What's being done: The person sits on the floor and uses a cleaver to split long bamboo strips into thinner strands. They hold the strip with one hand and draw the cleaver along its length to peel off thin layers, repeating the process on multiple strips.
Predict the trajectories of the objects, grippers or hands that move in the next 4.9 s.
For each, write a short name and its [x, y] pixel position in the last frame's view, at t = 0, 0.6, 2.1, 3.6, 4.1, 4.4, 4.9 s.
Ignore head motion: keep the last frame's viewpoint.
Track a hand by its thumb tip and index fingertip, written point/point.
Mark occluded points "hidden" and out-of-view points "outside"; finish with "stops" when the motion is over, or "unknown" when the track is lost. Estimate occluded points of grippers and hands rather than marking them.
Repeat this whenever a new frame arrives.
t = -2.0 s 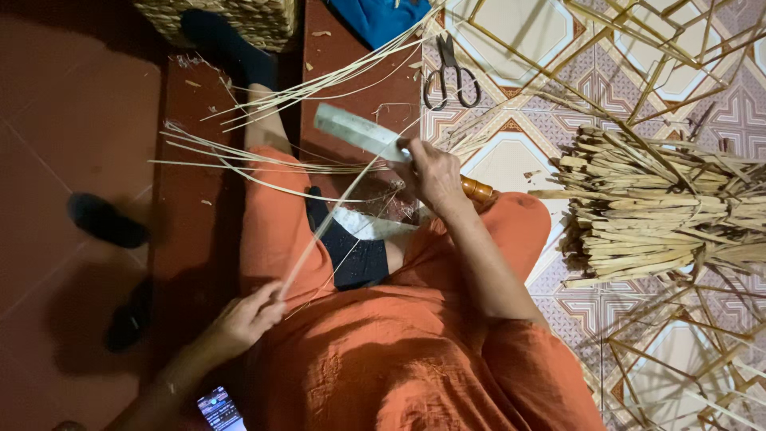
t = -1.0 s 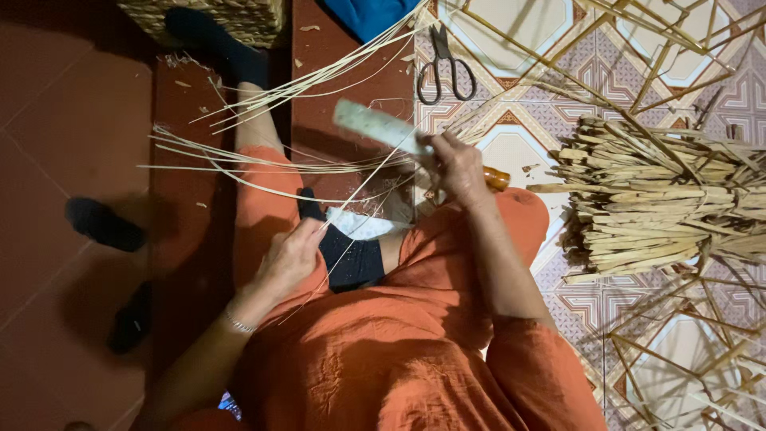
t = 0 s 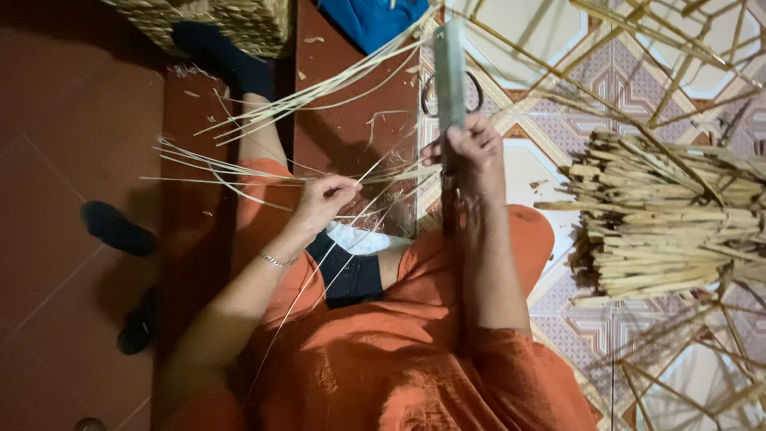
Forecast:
cleaver with wooden handle: [451, 129] [393, 165] [380, 160] [394, 152] [414, 143] [443, 126] [377, 158]
long thin bamboo strip: [361, 180] [383, 107] [384, 149] [366, 167] [348, 185] [300, 153] [356, 153]
left hand: [355, 190]/[358, 185] [349, 158]/[353, 151] [296, 227]/[302, 222] [278, 248]/[286, 238] [255, 257]/[263, 254] [247, 231]/[251, 223] [285, 228]/[291, 218]
right hand: [452, 129]/[458, 133] [386, 152]/[381, 120] [382, 163]/[386, 146] [394, 153]/[400, 138] [416, 138]/[422, 128] [440, 118]/[443, 111] [374, 157]/[371, 139]

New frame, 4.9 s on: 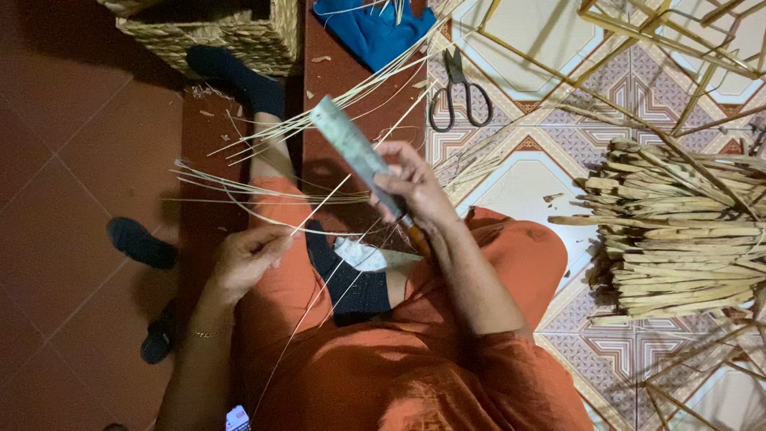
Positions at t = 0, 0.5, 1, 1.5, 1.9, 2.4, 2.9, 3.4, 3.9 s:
cleaver with wooden handle: [376, 176] [443, 144] [341, 212] [337, 221] [352, 203] [371, 181] [337, 222] [360, 191] [344, 206]
long thin bamboo strip: [357, 169] [336, 199] [363, 169] [372, 164] [372, 174] [370, 184] [365, 176] [372, 178] [356, 193]
left hand: [289, 243]/[295, 233] [259, 255]/[268, 249] [325, 234]/[331, 228] [329, 238]/[334, 235] [317, 252]/[326, 245] [279, 283]/[287, 275] [327, 237]/[334, 231] [293, 269]/[301, 267] [315, 249]/[320, 239]
right hand: [373, 175]/[370, 157] [437, 138]/[439, 107] [348, 218]/[339, 200] [346, 226]/[340, 211] [358, 208]/[356, 198] [373, 184]/[374, 178] [342, 223]/[341, 214] [365, 192]/[367, 185] [349, 211]/[351, 202]

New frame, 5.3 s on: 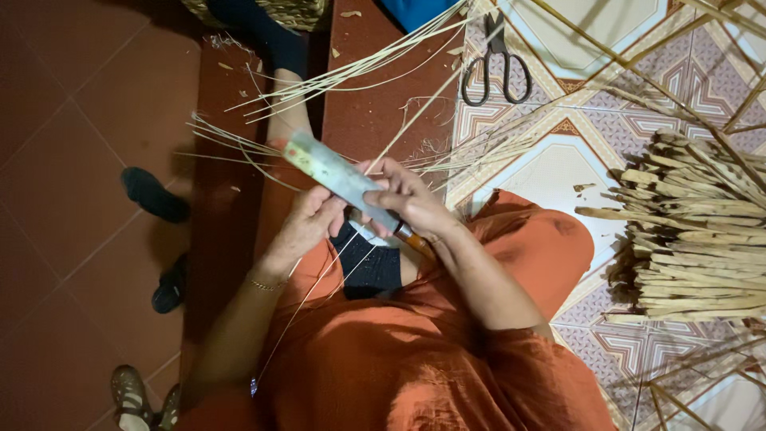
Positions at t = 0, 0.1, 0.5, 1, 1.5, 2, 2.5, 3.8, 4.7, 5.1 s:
cleaver with wooden handle: [359, 194] [356, 196] [368, 182] [407, 148] [483, 115] [405, 153] [473, 123] [369, 193] [358, 210] [363, 200]
long thin bamboo strip: [393, 141] [393, 145] [401, 147] [383, 169] [359, 161] [410, 129] [364, 176] [365, 197] [361, 209] [373, 186]
left hand: [342, 198]/[356, 192] [347, 198]/[361, 201] [337, 214]/[344, 218] [314, 234]/[323, 241] [298, 231]/[307, 236] [351, 193]/[359, 192] [309, 231]/[313, 235] [315, 259]/[323, 268] [353, 212]/[362, 213] [341, 231]/[350, 241]
right hand: [366, 196]/[356, 172] [363, 198]/[359, 183] [380, 186]/[378, 175] [415, 154]/[416, 143] [478, 108]/[479, 94] [409, 152]/[406, 138] [475, 114]/[473, 97] [377, 195]/[378, 185] [365, 208]/[364, 198] [372, 199]/[372, 189]

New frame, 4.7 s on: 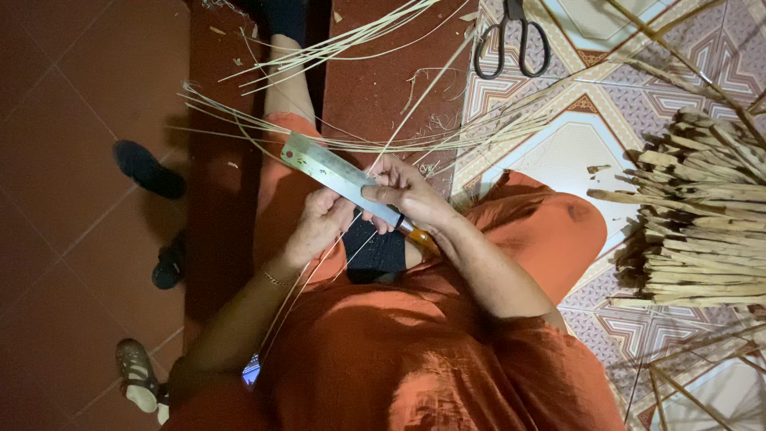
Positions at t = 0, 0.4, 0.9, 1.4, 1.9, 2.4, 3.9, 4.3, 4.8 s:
cleaver with wooden handle: [360, 193] [365, 182] [405, 147] [395, 152] [385, 164] [434, 129] [439, 129] [532, 104] [600, 109]
long thin bamboo strip: [363, 192] [376, 168] [408, 148] [406, 141] [406, 141] [392, 167] [380, 174] [350, 152] [305, 64]
left hand: [355, 195]/[364, 196] [343, 214]/[351, 225] [333, 239]/[340, 250] [325, 232]/[331, 217] [356, 200]/[362, 201] [321, 236]/[324, 238] [312, 227]/[315, 228] [282, 214]/[288, 214] [387, 30]/[385, 31]
right hand: [368, 191]/[366, 179] [375, 182]/[375, 171] [410, 149]/[417, 140] [399, 153]/[407, 147] [392, 165]/[396, 156] [441, 131]/[450, 126] [445, 130]/[449, 124] [541, 83]/[539, 85] [630, 86]/[620, 73]

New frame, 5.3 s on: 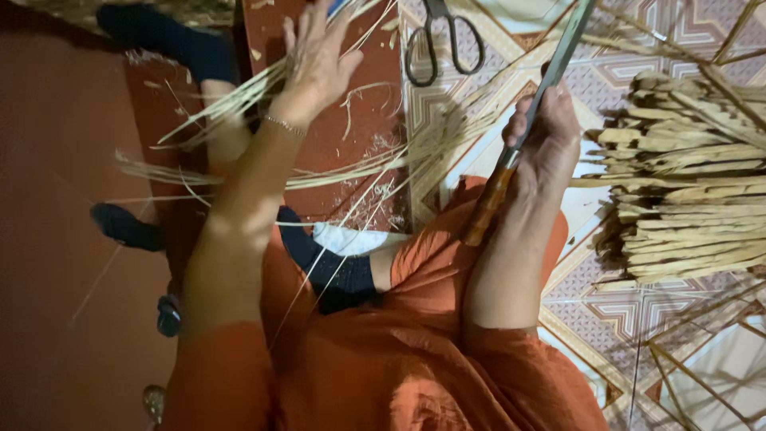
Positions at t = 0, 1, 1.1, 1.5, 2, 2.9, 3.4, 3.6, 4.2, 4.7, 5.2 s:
cleaver with wooden handle: [530, 114] [355, 186] [321, 215] [320, 200] [301, 246] [317, 209] [337, 186] [324, 199] [332, 190] [351, 176] [327, 196]
long thin bamboo strip: hidden [297, 213] [297, 217] [309, 211] [321, 195] [321, 202] [332, 187] [329, 179] [316, 203] [270, 254] [250, 266]
left hand: [355, 50]/[348, 8] [290, 229]/[293, 226] [295, 229]/[297, 224] [288, 254]/[291, 247] [286, 253]/[289, 243] [262, 287]/[265, 282] [238, 275]/[241, 269] [277, 242]/[273, 227] [287, 237]/[286, 233] [245, 273]/[248, 269] [287, 236]/[288, 226]
right hand: [556, 90]/[549, 72] [360, 186]/[355, 167] [328, 219]/[319, 194] [328, 200]/[327, 189] [303, 243]/[300, 227] [324, 207]/[329, 193] [342, 187]/[349, 174] [325, 195]/[332, 187] [338, 190]/[345, 179] [356, 174]/[361, 164] [328, 196]/[334, 186]

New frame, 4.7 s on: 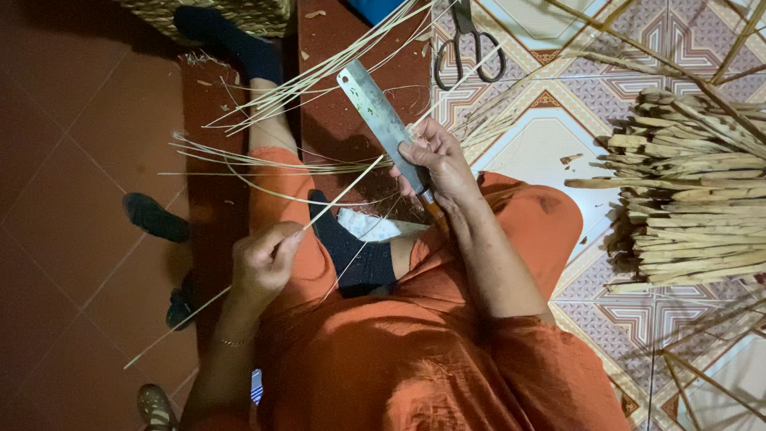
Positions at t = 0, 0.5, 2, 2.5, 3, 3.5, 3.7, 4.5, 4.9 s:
cleaver with wooden handle: [397, 148] [374, 166] [395, 158] [484, 112] [352, 192] [362, 180] [374, 167] [389, 150] [408, 140]
long thin bamboo strip: [321, 214] [299, 229] [351, 177] [335, 187] [395, 136] [398, 135] [408, 130] [403, 139] [414, 139]
left hand: [296, 231]/[298, 229] [334, 206]/[334, 197] [339, 191]/[345, 193] [298, 217]/[302, 222] [346, 193]/[349, 199] [344, 206]/[347, 203] [336, 214]/[343, 212] [301, 241]/[309, 241] [280, 255]/[284, 257]
right hand: [402, 145]/[407, 138] [376, 165]/[381, 158] [402, 158]/[395, 137] [486, 104]/[487, 73] [361, 190]/[361, 181] [370, 181]/[373, 171] [382, 169]/[384, 161] [399, 154]/[401, 146] [416, 146]/[418, 139]

